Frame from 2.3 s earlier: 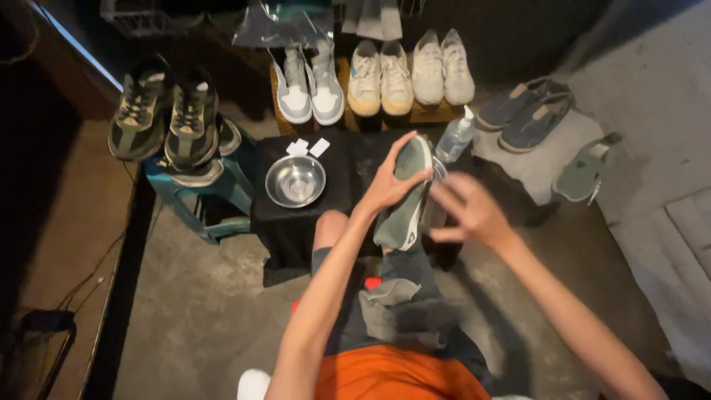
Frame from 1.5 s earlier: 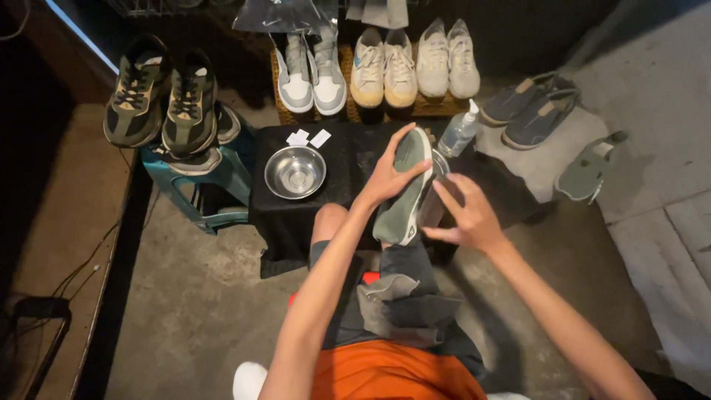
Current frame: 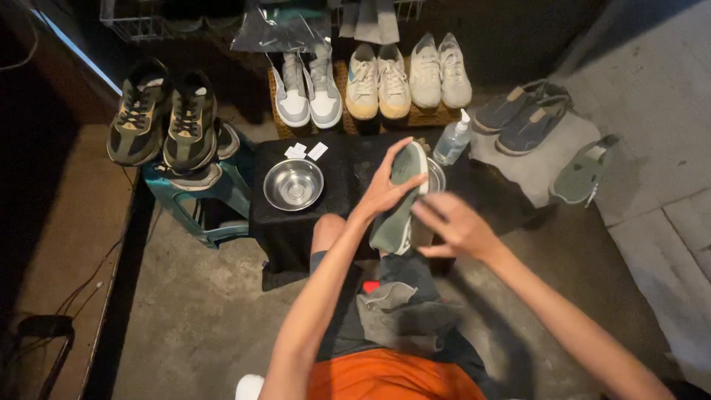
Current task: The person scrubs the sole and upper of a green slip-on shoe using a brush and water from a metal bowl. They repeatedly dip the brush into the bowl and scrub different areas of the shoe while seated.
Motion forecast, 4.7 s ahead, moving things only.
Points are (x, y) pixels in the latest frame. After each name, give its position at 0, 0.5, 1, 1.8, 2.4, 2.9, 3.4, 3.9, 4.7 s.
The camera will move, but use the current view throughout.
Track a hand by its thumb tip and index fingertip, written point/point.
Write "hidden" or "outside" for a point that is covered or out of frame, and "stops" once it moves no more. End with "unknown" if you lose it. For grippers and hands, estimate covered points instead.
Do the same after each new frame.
dark brown scrub brush: (423, 226) (427, 213) (420, 228) (429, 221) (441, 193) (439, 205) (446, 185) (441, 225) (442, 190)
left hand: (429, 174)/(411, 132) (433, 173)/(415, 131) (433, 172)/(414, 131) (432, 170)/(411, 131) (428, 176)/(413, 135) (428, 212)/(416, 138) (428, 222)/(425, 146) stops
right hand: (413, 248)/(411, 207) (415, 236)/(416, 195) (411, 252)/(416, 208) (416, 247)/(423, 201) (426, 220)/(447, 166) (427, 236)/(445, 180) (437, 212)/(431, 159) (436, 250)/(418, 207) (432, 217)/(426, 164)

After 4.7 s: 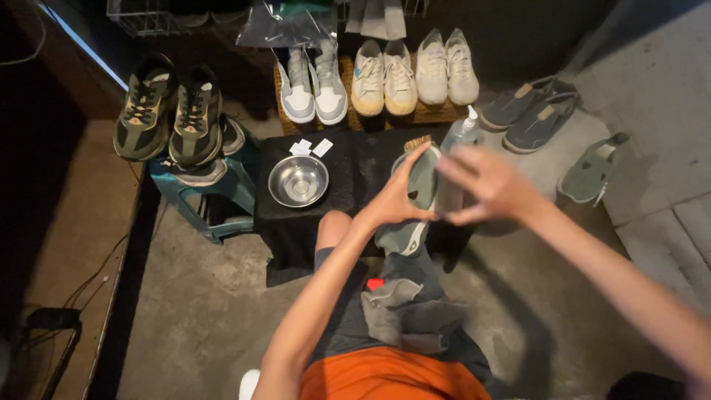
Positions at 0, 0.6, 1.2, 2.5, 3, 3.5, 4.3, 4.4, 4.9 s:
green slip-on shoe: (413, 200) (416, 201) (418, 203) (430, 214) (425, 211) (428, 211) (428, 206) (429, 206) (420, 203)
dark brown scrub brush: (449, 189) (452, 220) (456, 219) (471, 178) (461, 216) (465, 198) (467, 178) (470, 178) (453, 194)
left hand: (437, 219)/(431, 140) (436, 221)/(430, 144) (438, 230)/(438, 151) (446, 246)/(452, 168) (443, 242)/(443, 165) (444, 242)/(445, 166) (444, 236)/(444, 155) (445, 239)/(446, 156) (440, 226)/(434, 149)
right hand: (439, 216)/(433, 162) (449, 244)/(431, 203) (462, 250)/(437, 204) (455, 214)/(452, 143) (460, 250)/(439, 191) (451, 234)/(445, 167) (453, 212)/(452, 147) (452, 214)/(456, 145) (452, 226)/(433, 170)

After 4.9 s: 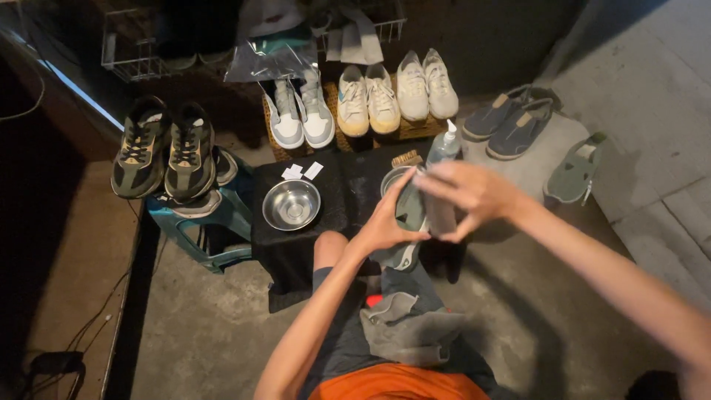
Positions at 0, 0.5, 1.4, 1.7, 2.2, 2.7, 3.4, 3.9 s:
dark brown scrub brush: (438, 208) (438, 212) (449, 210) (444, 218) (450, 202) (445, 255) (441, 231) (446, 242)
left hand: (429, 240)/(416, 166) (428, 233)/(417, 164) (432, 251)/(428, 180) (428, 248)/(421, 177) (434, 254)/(432, 183) (426, 248)/(421, 180) stops
right hand: (440, 239)/(416, 186) (436, 243)/(420, 188) (447, 246)/(427, 182) (444, 248)/(428, 194) (445, 237)/(433, 172) (454, 282)/(420, 240) (441, 259)/(421, 211) (449, 269)/(426, 226)

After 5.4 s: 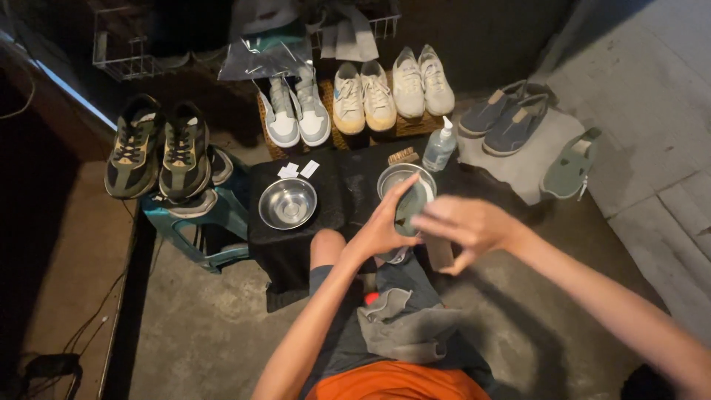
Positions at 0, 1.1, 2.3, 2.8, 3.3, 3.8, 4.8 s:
dark brown scrub brush: (439, 246) (430, 212) (430, 206) (440, 208) (451, 167) (458, 145) (458, 183)
left hand: (424, 243)/(420, 170) (420, 236)/(407, 162) (421, 231)/(410, 161) (424, 246)/(418, 174) (429, 248)/(425, 173) (423, 244)/(414, 173) (416, 233)/(396, 159)
right hand: (446, 276)/(416, 224) (423, 241)/(421, 188) (424, 237)/(418, 184) (435, 245)/(423, 181) (434, 199)/(442, 134) (443, 172)/(459, 119) (442, 214)/(466, 156)

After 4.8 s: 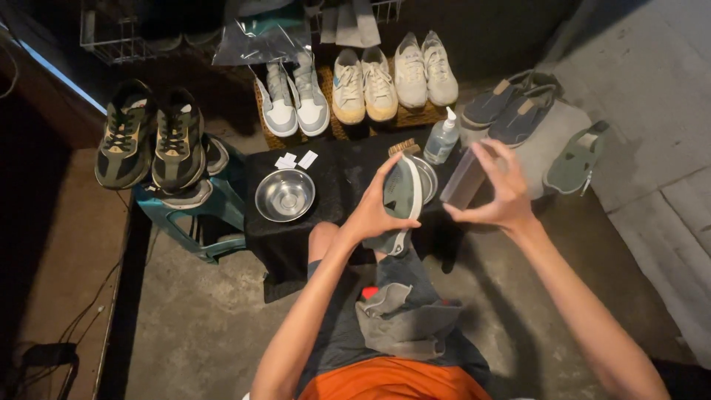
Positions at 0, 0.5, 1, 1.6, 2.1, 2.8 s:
green slip-on shoe: (400, 202) (390, 202) (384, 202) (381, 198) (380, 201) (376, 202)
dark brown scrub brush: (465, 178) (437, 215) (461, 186) (457, 192) stops
grey cleaning cloth: (405, 322) (405, 322) (405, 322) (405, 322) (405, 329) (408, 238)
left hand: (419, 228)/(400, 151) (412, 211)/(385, 141) (404, 198)/(365, 141) (401, 185)/(360, 136) (393, 188)/(361, 144) (396, 188)/(355, 144)
right hand: (446, 209)/(473, 149) (432, 241)/(430, 194) (443, 194)/(472, 175) (442, 201)/(473, 190) (388, 329)/(380, 325) (386, 222)/(397, 196)

